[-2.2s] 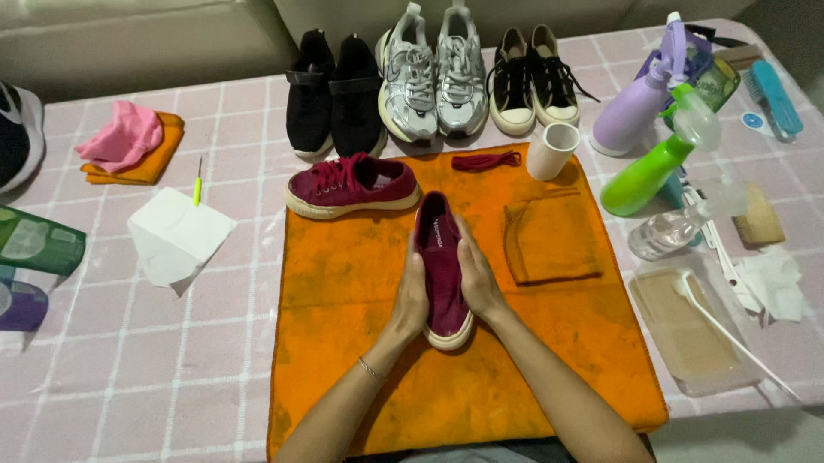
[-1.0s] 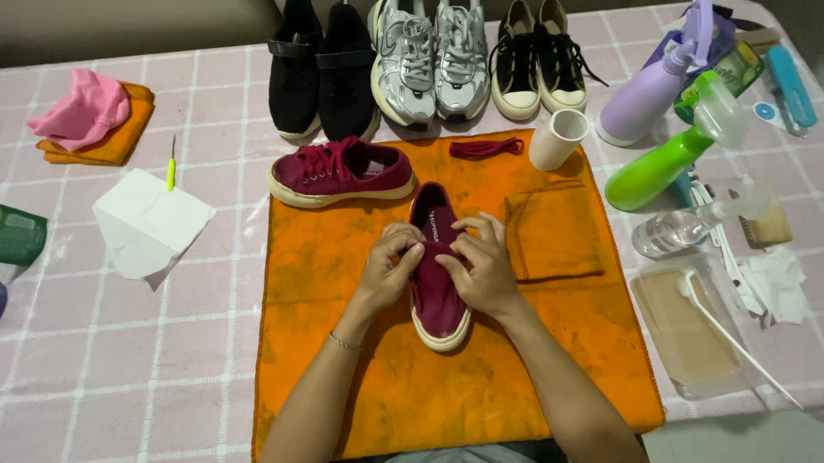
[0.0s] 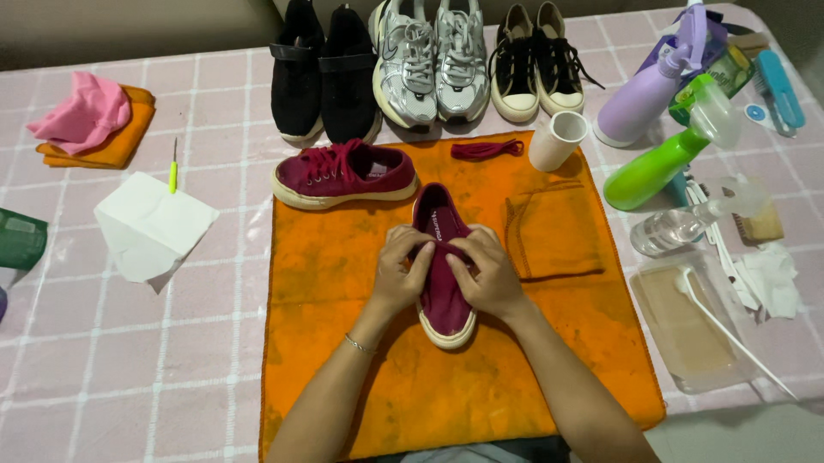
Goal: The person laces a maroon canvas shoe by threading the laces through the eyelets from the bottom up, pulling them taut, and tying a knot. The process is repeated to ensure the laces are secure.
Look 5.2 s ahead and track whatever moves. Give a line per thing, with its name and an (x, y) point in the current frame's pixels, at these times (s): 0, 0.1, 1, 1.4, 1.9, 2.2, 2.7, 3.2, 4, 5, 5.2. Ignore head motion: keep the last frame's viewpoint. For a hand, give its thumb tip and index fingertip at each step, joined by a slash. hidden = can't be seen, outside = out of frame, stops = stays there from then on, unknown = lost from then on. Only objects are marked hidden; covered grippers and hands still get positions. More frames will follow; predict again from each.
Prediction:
maroon shoelace: (487, 149) (487, 149) (477, 148) (457, 185) (445, 193) (442, 190) (450, 184) (450, 188) (435, 227) (420, 211) (428, 186)
left hand: (433, 244)/(435, 241) (432, 244)/(437, 239) (402, 186)/(413, 175) (449, 186)/(461, 171) (435, 189)/(441, 193) (436, 200)/(447, 214) (435, 180)/(446, 186) (431, 179)/(430, 209) (364, 199)/(376, 188) (388, 182)/(381, 218) (422, 191)/(416, 223)
right hand: (447, 256)/(446, 243) (461, 245)/(452, 235) (480, 146)/(473, 144) (455, 187)/(462, 208) (451, 180)/(455, 203) (437, 196)/(438, 213) (477, 162)/(464, 166) (503, 140)/(483, 152) (570, 117)/(542, 135) (473, 165)/(461, 170) (417, 212)/(404, 216)

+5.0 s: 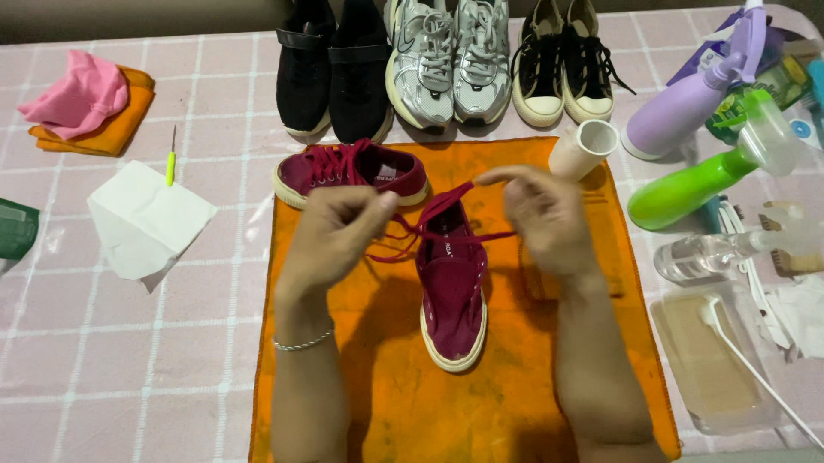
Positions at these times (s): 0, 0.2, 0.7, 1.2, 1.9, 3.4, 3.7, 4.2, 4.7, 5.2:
maroon canvas shoe: (452, 283) (452, 283) (452, 283) (452, 283) (452, 283) (452, 283) (450, 282) (456, 259) (454, 245) (453, 241)
maroon shoelace: (431, 229) (442, 202) (438, 196) (449, 211) (472, 217) (480, 244) (496, 233) (490, 217) (493, 217) (517, 246)
left hand: (399, 198)/(389, 238) (435, 210)/(426, 244) (392, 200)/(381, 240) (428, 216)/(420, 253) (433, 235)/(422, 269) (462, 265)/(453, 286) (441, 281)/(411, 285) (436, 256)/(432, 271) (436, 266)/(427, 271) (425, 269)/(431, 280)
right hand: (495, 186)/(480, 188) (428, 233)/(414, 235) (516, 177)/(510, 154) (463, 209)/(460, 230) (464, 221)/(455, 236) (458, 274)/(450, 264) (477, 267)/(461, 260) (470, 250)/(474, 243) (481, 234)/(481, 231) (446, 273)/(448, 269)

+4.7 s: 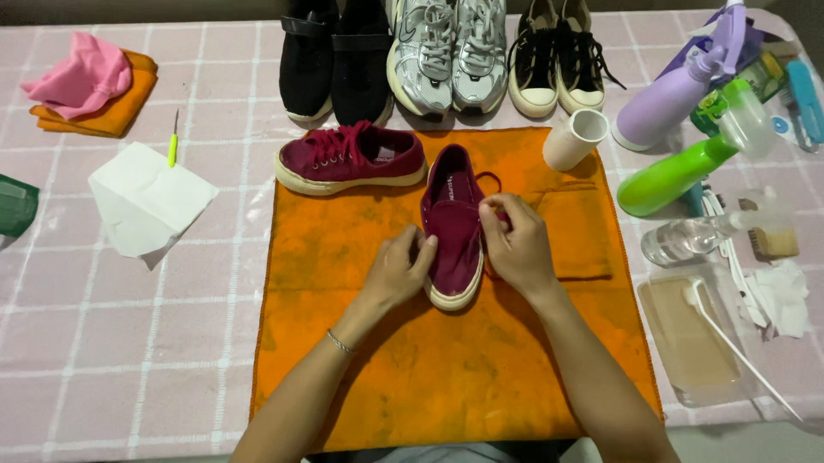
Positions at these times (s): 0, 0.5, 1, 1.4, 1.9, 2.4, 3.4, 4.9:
maroon shoelace: (492, 193) (513, 221) (512, 223) (514, 224) (514, 225) (511, 227) (503, 226) (491, 223)
left hand: (436, 242)/(426, 249) (425, 247)/(430, 258) (427, 246)/(428, 257) (423, 247)/(423, 261) (423, 248)/(422, 262) (425, 254)/(427, 258) (411, 260)/(413, 251) (420, 260)/(421, 251)
right hand: (480, 209)/(480, 207) (446, 248)/(448, 245) (444, 245)/(446, 250) (446, 244)/(447, 248) (441, 246)/(443, 250) (435, 248)/(436, 251) stops

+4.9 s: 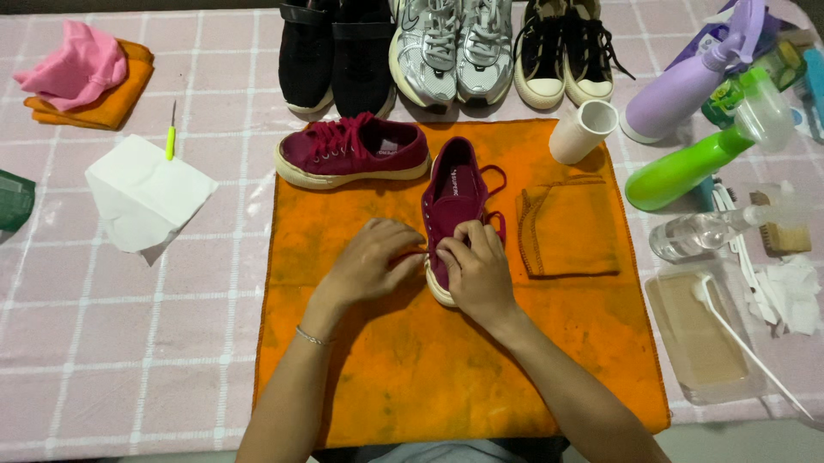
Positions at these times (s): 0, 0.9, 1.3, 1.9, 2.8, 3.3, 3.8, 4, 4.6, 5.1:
maroon shoelace: (494, 221) (430, 248) (424, 251) (410, 250) (418, 248) (425, 250) (426, 248) (429, 250) (438, 247) (471, 240)
left hand: (422, 259)/(423, 250) (426, 261)/(427, 252) (421, 260)/(422, 248) (389, 247)/(387, 253) (407, 251)/(407, 253) (417, 254)/(413, 257) (423, 255)/(423, 248) (428, 253)/(431, 251) (416, 255)/(414, 255) (465, 256)/(463, 244)
right hand: (438, 249)/(443, 251) (438, 249)/(443, 251) (439, 249)/(443, 253) (440, 250)/(446, 251) (438, 251)/(446, 251) (440, 250)/(446, 252) (439, 249)/(446, 251) (439, 250)/(446, 250) (476, 239)/(470, 235) (480, 239)/(474, 233)

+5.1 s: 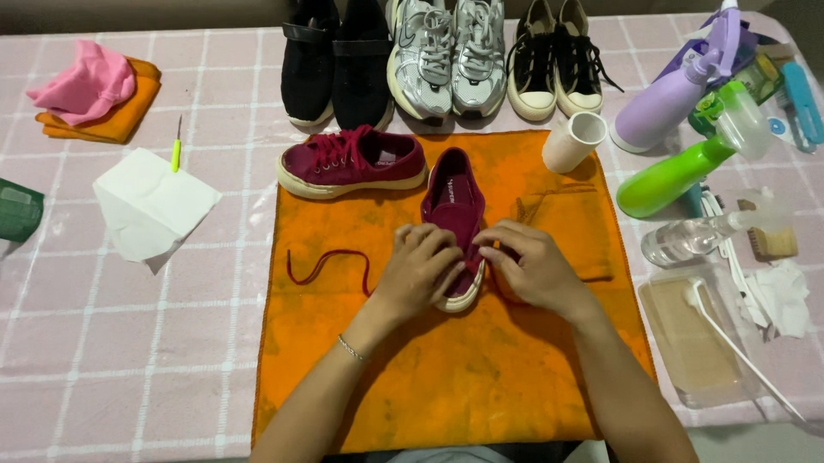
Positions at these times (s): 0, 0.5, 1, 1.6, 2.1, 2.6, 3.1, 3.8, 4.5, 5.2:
maroon shoelace: (469, 250) (482, 253) (470, 259) (448, 256) (428, 247) (426, 253) (436, 252) (414, 257) (428, 253) (359, 262)
left hand: (464, 265)/(461, 254) (474, 274)/(475, 239) (468, 275)/(473, 265) (440, 252)/(439, 240) (412, 246)/(408, 247) (407, 255)/(402, 257) (429, 255)/(417, 263) (373, 262)/(369, 270) (429, 251)/(427, 250) (460, 263)/(463, 253)
right hand: (477, 249)/(471, 243) (489, 255)/(481, 248) (472, 243)/(466, 242) (469, 246)/(462, 246) (468, 244)/(462, 242) (473, 245)/(469, 247) (474, 245)/(471, 249) (512, 233)/(507, 232) (479, 245)/(475, 241) (465, 258)/(464, 243)

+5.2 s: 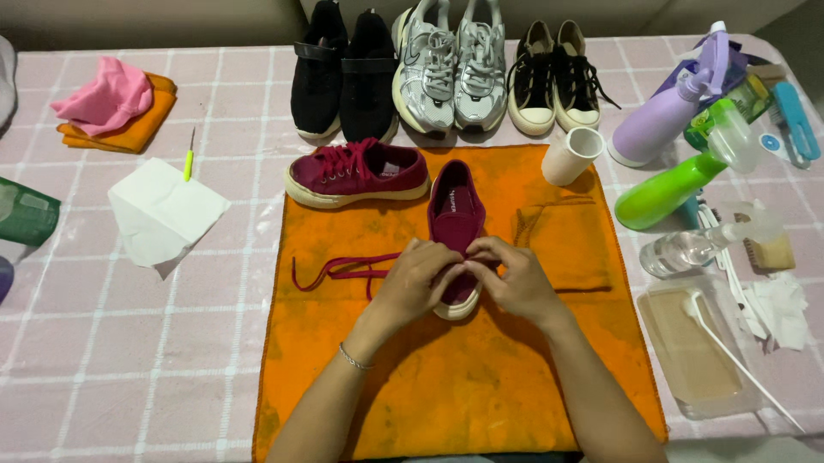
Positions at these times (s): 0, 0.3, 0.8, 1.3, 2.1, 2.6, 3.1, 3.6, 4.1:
left hand: (462, 270)/(465, 260) (453, 265)/(457, 259) (463, 272)/(467, 264) (463, 271)/(458, 270) (462, 276)/(460, 281) (461, 276)/(466, 271) stops
right hand: (467, 265)/(466, 250) (467, 276)/(474, 267) (471, 275)/(473, 272) (470, 276)/(476, 273) (474, 276)/(476, 273) (475, 275)/(476, 271) (478, 263)/(477, 266) (477, 266)/(474, 266) (481, 263)/(479, 259)

